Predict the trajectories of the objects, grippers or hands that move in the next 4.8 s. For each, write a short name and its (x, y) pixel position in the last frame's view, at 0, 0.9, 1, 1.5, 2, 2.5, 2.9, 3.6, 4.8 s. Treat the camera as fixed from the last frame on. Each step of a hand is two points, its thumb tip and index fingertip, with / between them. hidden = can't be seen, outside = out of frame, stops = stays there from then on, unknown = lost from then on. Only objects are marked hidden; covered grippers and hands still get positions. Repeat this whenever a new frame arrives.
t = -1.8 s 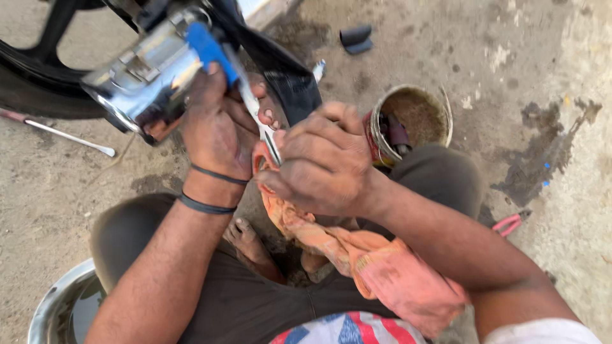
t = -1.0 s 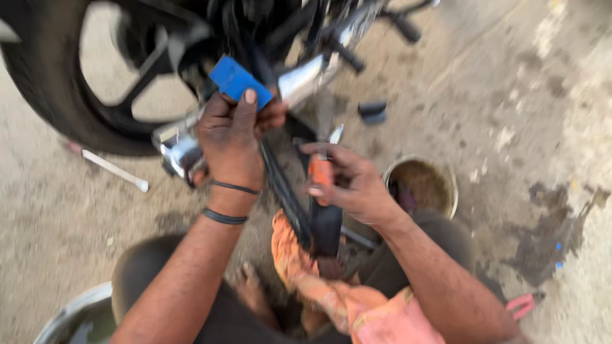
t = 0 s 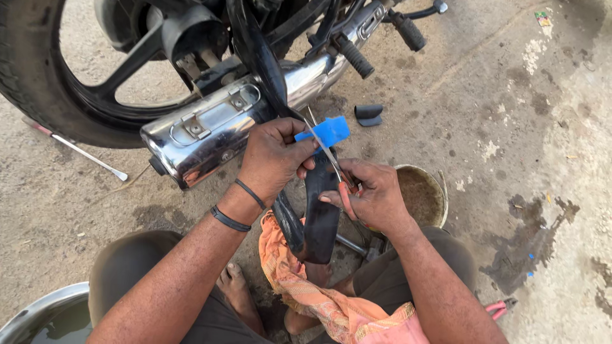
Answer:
orange-handled scissors: (338, 175) (338, 177) (338, 177) (337, 178) (337, 177) (334, 189) (333, 191) (334, 191) (426, 175)
blue tube repair patch: (322, 134) (323, 141) (323, 140) (324, 143) (330, 149) (322, 168) (326, 171) (329, 174) (336, 159)
left hand: (316, 140)/(316, 138) (321, 147)/(321, 146) (322, 149)/(322, 147) (323, 151)/(323, 150) (323, 154)/(325, 153) (324, 160)/(306, 166) (324, 166)/(304, 173) (327, 177)/(311, 182) (345, 160)/(342, 162)
right hand: (322, 200)/(333, 166) (319, 202)/(336, 172) (319, 203)/(335, 173) (318, 203)/(337, 176) (317, 205)/(334, 176) (338, 222)/(319, 203) (322, 222)/(320, 193) (322, 218)/(320, 187) (416, 175)/(418, 178)

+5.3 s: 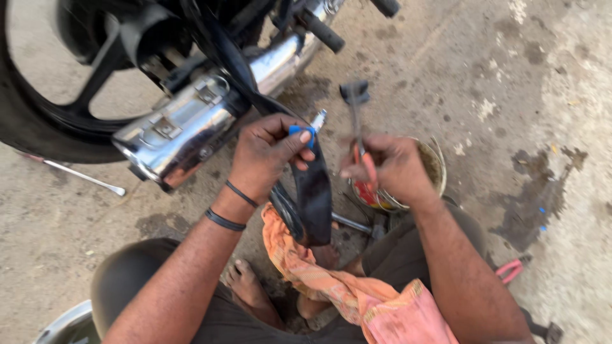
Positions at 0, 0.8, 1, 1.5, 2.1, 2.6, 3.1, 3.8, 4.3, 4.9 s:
orange-handled scissors: (361, 145) (330, 162) (332, 161) (349, 155) (323, 158) (325, 159) (359, 147) (318, 156) (321, 157) (326, 157)
blue tube repair patch: (303, 137) (309, 148) (309, 147) (304, 138) (304, 141) (304, 143) (299, 129) (299, 137) (303, 137) (294, 127)
left hand: (306, 133)/(309, 132) (318, 149)/(321, 148) (319, 149)/(321, 146) (309, 135)/(306, 126) (310, 139)/(308, 125) (312, 142)/(311, 126) (302, 131)/(295, 124) (308, 141)/(301, 124) (310, 143)/(308, 127) (300, 132)/(291, 118)
right hand: (341, 174)/(343, 141) (316, 189)/(332, 152) (316, 189)/(334, 157) (329, 169)/(345, 140) (303, 184)/(318, 154) (306, 185)/(325, 163) (332, 160)/(346, 140) (297, 180)/(315, 148) (302, 179)/(320, 160) (308, 177)/(327, 145)

